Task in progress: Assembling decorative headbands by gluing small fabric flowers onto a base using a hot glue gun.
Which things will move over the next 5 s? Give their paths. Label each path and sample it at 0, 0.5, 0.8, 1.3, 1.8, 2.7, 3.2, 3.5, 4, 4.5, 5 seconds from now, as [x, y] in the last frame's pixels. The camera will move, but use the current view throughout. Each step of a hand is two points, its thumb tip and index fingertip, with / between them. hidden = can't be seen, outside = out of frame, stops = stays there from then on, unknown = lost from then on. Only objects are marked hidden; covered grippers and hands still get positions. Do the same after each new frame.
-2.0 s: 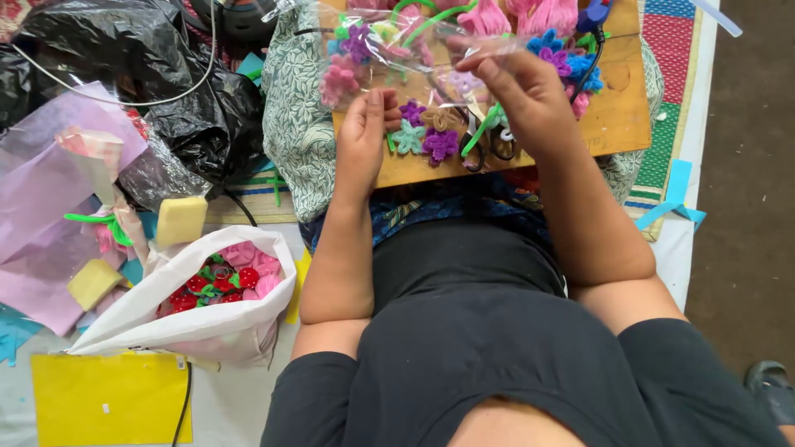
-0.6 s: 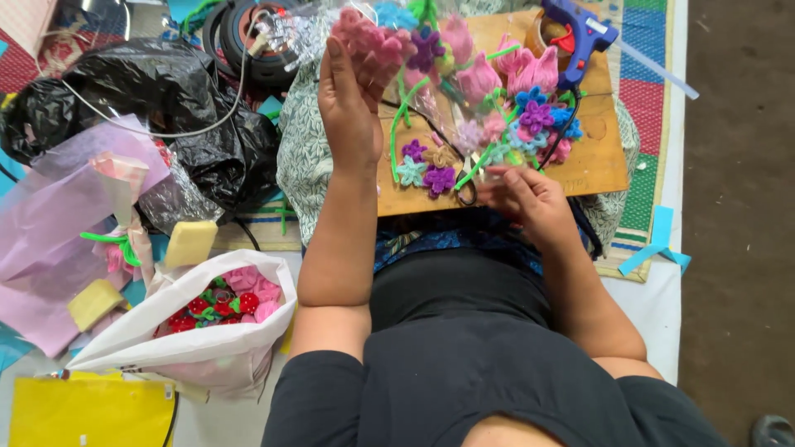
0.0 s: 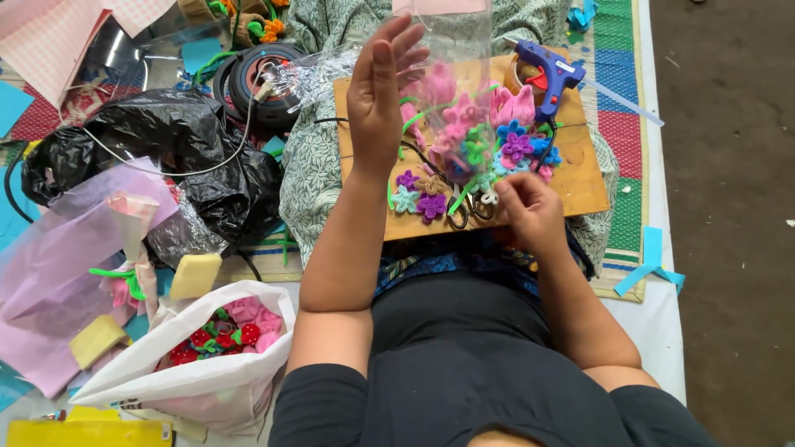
clear plastic bag: [453, 99] [471, 92] [455, 91] [418, 90] [340, 99] [281, 160] [275, 158] stops
clear bag of red and pink flowers: [184, 223] [184, 223] [184, 223] [184, 223] [184, 223] [184, 223] [184, 223] [184, 223] [184, 223] [184, 203] [217, 188]
yellow sponge block: [195, 276] [195, 276] [195, 276] [195, 276] [195, 276] [195, 276] [195, 276] [195, 276] [195, 276] [205, 254] [221, 277]
left hand: [381, 56]/[404, 21] [426, 94]/[416, 26] [479, 143]/[448, 65] [412, 93]/[386, 46] [290, 108]/[262, 85] [251, 168]/[219, 162] [419, 164]/[412, 133] [453, 167]/[452, 139] [312, 131]/[299, 114] [241, 196]/[226, 194] [296, 188]/[276, 180]
right hand: [500, 188]/[499, 189] [490, 155]/[496, 154] [499, 143]/[508, 138] [514, 151]/[514, 132] [513, 164]/[509, 153] [508, 179]/[505, 168] [522, 148]/[524, 142] [493, 148]/[500, 128] [513, 175]/[515, 166] [495, 169]/[495, 162] [493, 172]/[492, 165]

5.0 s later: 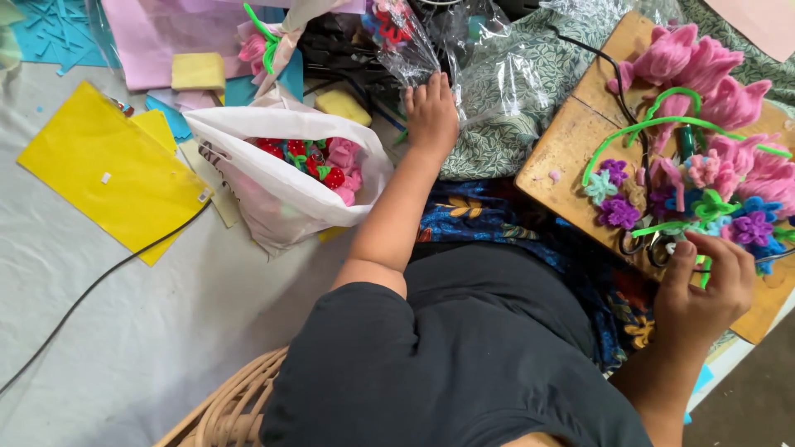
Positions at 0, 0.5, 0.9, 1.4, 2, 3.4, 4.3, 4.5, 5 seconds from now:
clear bag of red and pink flowers: [404, 43] [397, 32] [390, 49] [463, 85] stops
pink fabric flower: [703, 170] [703, 170] [703, 170] [692, 193] [759, 237] [720, 295] [716, 299] [713, 296] [707, 297]
left hand: [452, 98]/[441, 75] [434, 68]/[435, 43] [418, 84]/[417, 39] [610, 168]/[643, 140] [717, 241]/[739, 215] [704, 280]/[727, 288] [693, 290]/[727, 269] [701, 304]/[735, 267] [696, 289]/[703, 280]
right hand: [686, 244]/[692, 238] [683, 238]/[688, 231] [709, 233]/[716, 226] [683, 199]/[715, 189] [750, 252]/[753, 232] [716, 290]/[731, 285] [680, 299]/[708, 280] [682, 295]/[694, 289] [686, 308]/[710, 296]

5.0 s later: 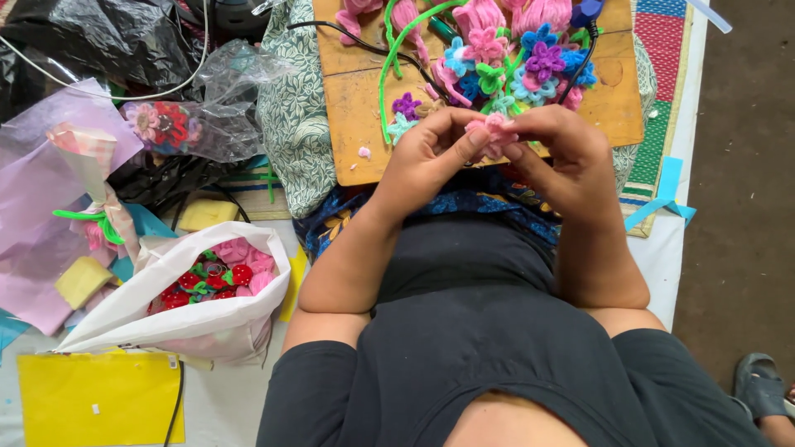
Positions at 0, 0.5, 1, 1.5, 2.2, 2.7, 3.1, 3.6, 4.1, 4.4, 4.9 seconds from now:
pink fabric flower: [493, 132] [495, 133] [493, 125] [498, 129] [499, 131] [496, 124] [492, 115] [485, 111] [467, 94] [463, 91] [459, 83]
blue hot glue gun: [586, 10] [586, 10] [586, 10] [586, 10] [586, 10] [586, 10] [586, 10] outside [714, 60] [605, 121] [557, 140]
left hand: [486, 131]/[494, 117] [499, 135]/[501, 121] [502, 143]/[498, 108] [481, 138]/[481, 126] [491, 143]/[492, 114] [487, 136]/[483, 119] [477, 124]/[473, 118] [469, 123]/[465, 120] [456, 104]/[452, 108] [454, 102]/[448, 106] [451, 98]/[446, 106]
right hand: [500, 148]/[506, 126] [510, 143]/[517, 121] [504, 136]/[502, 130] [519, 133]/[512, 127] [510, 131]/[508, 119] [507, 122]/[508, 117] outside outside [607, 125]/[612, 101] [534, 153]/[537, 124] [511, 160]/[512, 143]

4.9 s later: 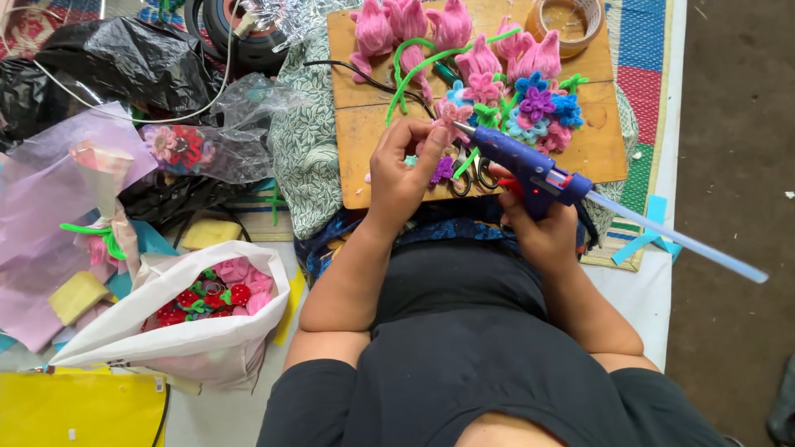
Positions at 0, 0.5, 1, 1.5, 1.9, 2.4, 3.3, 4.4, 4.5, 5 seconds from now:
pink fabric flower: [453, 118] [455, 120] [457, 123] [457, 124] [457, 121] [457, 123] [459, 128] [473, 104] stops
blue hot glue gun: [532, 171] [531, 174] [536, 175] [537, 173] [535, 178] [600, 123] [584, 14] [581, 109] [584, 108] [588, 111]
left hand: [446, 131]/[441, 137] [450, 132]/[443, 138] [451, 134]/[446, 140] [451, 134]/[446, 141] [451, 134]/[446, 137] [448, 133]/[444, 137] [445, 143]/[443, 145] [465, 117]/[464, 124] stops
right hand: [499, 188]/[500, 173] [502, 195]/[501, 183] [510, 192]/[508, 194] [510, 188]/[509, 205] [505, 194]/[515, 207] [607, 155]/[584, 142] [580, 45]/[597, 23] [592, 161]/[609, 94] [594, 158]/[611, 94] [591, 170]/[635, 109]

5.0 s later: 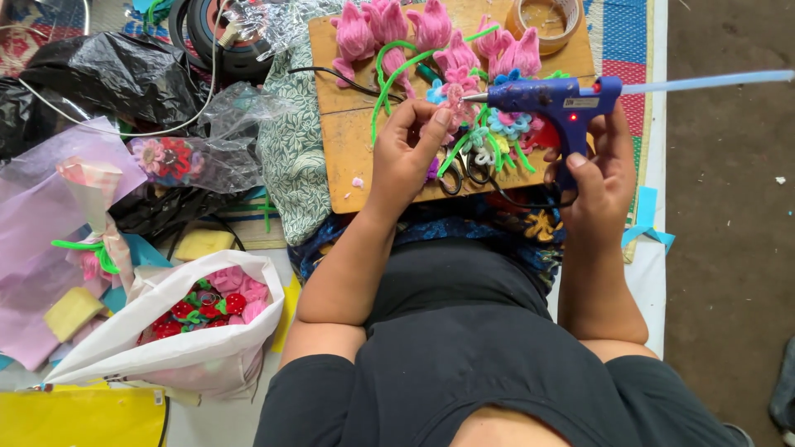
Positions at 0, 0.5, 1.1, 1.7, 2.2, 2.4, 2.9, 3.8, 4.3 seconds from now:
pink fabric flower: [457, 99] [453, 103] [457, 99] [445, 112] [452, 122] [462, 128] [503, 132] [487, 151] [484, 154]
blue hot glue gun: [564, 102] [561, 127] [579, 115] [587, 2] [563, 22] [562, 48] stops
left hand: [447, 115]/[449, 122] [442, 111]/[444, 120] [446, 115]/[444, 123] [430, 129]/[431, 129] [435, 139]/[435, 138] [444, 143]/[445, 141] [456, 149]/[469, 136] [481, 154]/[478, 140] [477, 156]/[477, 132]
right hand: [575, 161]/[614, 99] [566, 181]/[622, 129] [588, 168]/[631, 111] [584, 31]/[616, 0] [561, 33]/[573, 16] [535, 86]/[522, 83] [524, 122]/[515, 126] [503, 151]/[498, 154] [503, 159]/[495, 156]

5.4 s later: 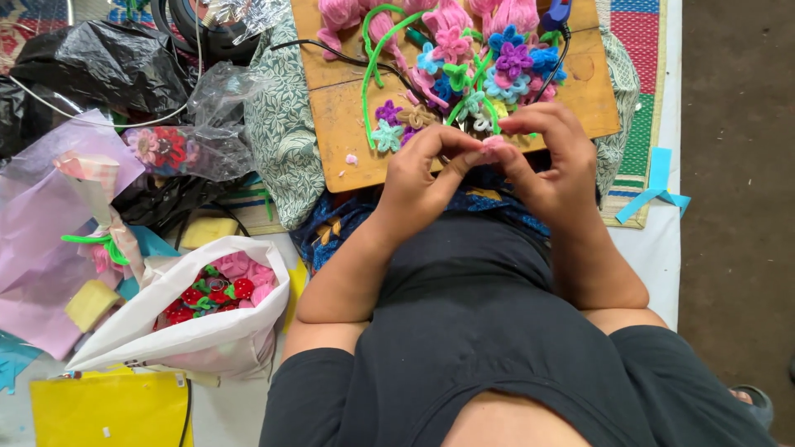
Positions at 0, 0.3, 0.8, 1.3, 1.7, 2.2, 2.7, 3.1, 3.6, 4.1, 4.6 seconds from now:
left hand: [483, 153]/[481, 145] [487, 152]/[487, 144] [499, 157]/[496, 143] [491, 150]/[487, 145] [494, 157]/[497, 162] [490, 164]/[490, 136] [491, 162]/[487, 154] [492, 161]/[488, 158] [488, 158]/[485, 152] [486, 152]/[487, 149] [491, 157]/[488, 141]
right hand: [493, 142]/[502, 121] [499, 139]/[499, 138] [515, 137]/[509, 138] [561, 131]/[558, 137] [530, 157]/[510, 177] [511, 166]/[511, 176] [530, 160]/[510, 139] [505, 155]/[496, 147] [499, 155]/[500, 149] [502, 152]/[500, 152] [497, 159]/[501, 151]

